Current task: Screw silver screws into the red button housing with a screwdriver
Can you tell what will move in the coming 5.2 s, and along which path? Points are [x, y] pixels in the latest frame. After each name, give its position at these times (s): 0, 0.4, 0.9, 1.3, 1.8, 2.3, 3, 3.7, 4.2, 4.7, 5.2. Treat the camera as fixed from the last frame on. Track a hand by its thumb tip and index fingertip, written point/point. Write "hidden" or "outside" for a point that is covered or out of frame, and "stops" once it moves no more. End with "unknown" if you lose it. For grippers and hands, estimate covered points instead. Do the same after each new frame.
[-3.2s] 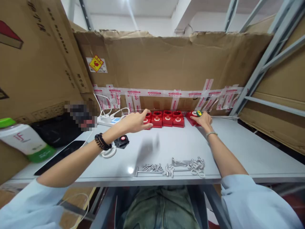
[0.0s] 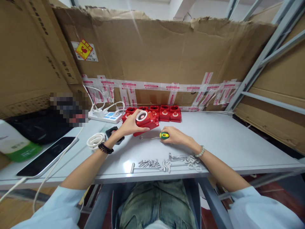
green and yellow screwdriver: [163, 135] [170, 133] [192, 150] [182, 120] [169, 116] [169, 117] [167, 115] [165, 117] [166, 116] [162, 115] [167, 115]
red button housing with white ring: [144, 122] [145, 123] [149, 131] [151, 137] stops
left hand: [150, 129]/[145, 114] [150, 131]/[146, 116] [153, 139]/[151, 124] [157, 142]/[158, 126] [159, 143]/[159, 127] [159, 143]/[158, 127] [159, 143]/[158, 127] [167, 132]/[167, 135] [167, 131]/[165, 133] [167, 130]/[164, 127] [167, 135]/[165, 128]
right hand: [163, 140]/[163, 139] [173, 139]/[177, 136] [195, 157]/[197, 155] [173, 120]/[176, 122] [162, 110]/[172, 117] [164, 110]/[172, 117] [160, 109]/[165, 105] [159, 115]/[157, 108] [156, 114]/[159, 108] [156, 116]/[160, 109] [158, 113]/[160, 108]

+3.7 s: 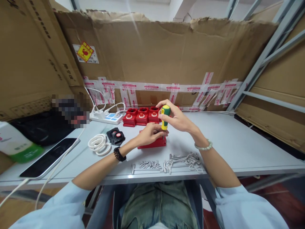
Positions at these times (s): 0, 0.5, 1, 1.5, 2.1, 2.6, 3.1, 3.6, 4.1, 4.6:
green and yellow screwdriver: [165, 118] [167, 117] [163, 116] [167, 116] [170, 114] [179, 109] [177, 110] [173, 112] [171, 111] [166, 110]
left hand: [168, 133]/[168, 135] [167, 132]/[166, 133] [167, 131]/[164, 128] [168, 136]/[166, 128] [167, 136]/[161, 137] [158, 161]/[158, 161] [157, 140]/[158, 130] [165, 143]/[163, 128] [165, 143]/[163, 127] [166, 140]/[162, 127]
right hand: [159, 115]/[157, 109] [157, 115]/[160, 108] [157, 117]/[160, 110] [158, 114]/[160, 109] [163, 111]/[164, 103] [170, 103]/[173, 98] [169, 103]/[174, 104] [169, 102]/[173, 105] [166, 102]/[171, 105] [161, 110]/[163, 101]

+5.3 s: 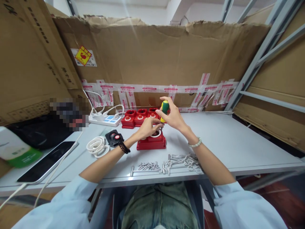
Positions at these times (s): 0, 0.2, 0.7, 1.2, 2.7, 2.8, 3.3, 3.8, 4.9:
left hand: [165, 124]/[163, 128] [165, 125]/[162, 126] [167, 125]/[160, 127] [165, 126]/[159, 127] [168, 125]/[164, 123] [168, 126]/[168, 122] [168, 125]/[166, 124] [167, 124]/[163, 126] [166, 123]/[163, 122]
right hand: [157, 111]/[159, 100] [157, 111]/[159, 104] [156, 112]/[159, 106] [155, 111]/[159, 106] [159, 111]/[162, 106] [159, 111]/[162, 106] [159, 110]/[163, 106] [158, 113]/[164, 106] [161, 110]/[163, 101]

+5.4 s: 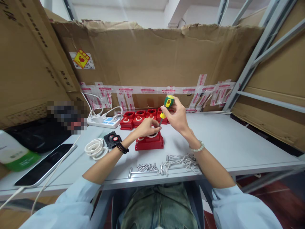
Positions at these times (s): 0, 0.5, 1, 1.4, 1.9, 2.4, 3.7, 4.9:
green and yellow screwdriver: [167, 107] [171, 105] [169, 107] [162, 111] [155, 120] [154, 120] stops
red button housing with white ring: [150, 141] [150, 141] [150, 141] [152, 139] [161, 140] stops
left hand: [161, 129]/[159, 131] [157, 158]/[157, 158] [152, 155]/[151, 159] [148, 147]/[147, 130] [160, 146]/[156, 135] [160, 146]/[157, 135] [128, 175]/[130, 170] [160, 146]/[158, 134]
right hand: [161, 107]/[165, 99] [165, 104]/[172, 96] [163, 106]/[170, 99] [157, 110]/[165, 101] [150, 121]/[153, 111] [148, 121]/[152, 110] [146, 121]/[150, 110] [146, 122]/[148, 106]

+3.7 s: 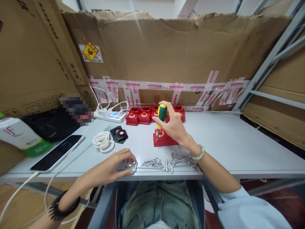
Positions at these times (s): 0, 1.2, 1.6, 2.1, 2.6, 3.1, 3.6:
green and yellow screwdriver: [161, 116] [160, 117] [157, 117] [150, 117] [159, 117] stops
left hand: [134, 170]/[135, 164] [165, 143]/[163, 131] [165, 143]/[164, 129] [163, 144]/[162, 133] [163, 139]/[164, 128] [163, 135]/[160, 136] [161, 135]/[160, 136]
right hand: [153, 117]/[158, 106] [153, 118]/[156, 102] [152, 120]/[151, 105] [151, 121]/[152, 116] [153, 121]/[153, 110] [151, 119]/[154, 113] [153, 118]/[153, 104]

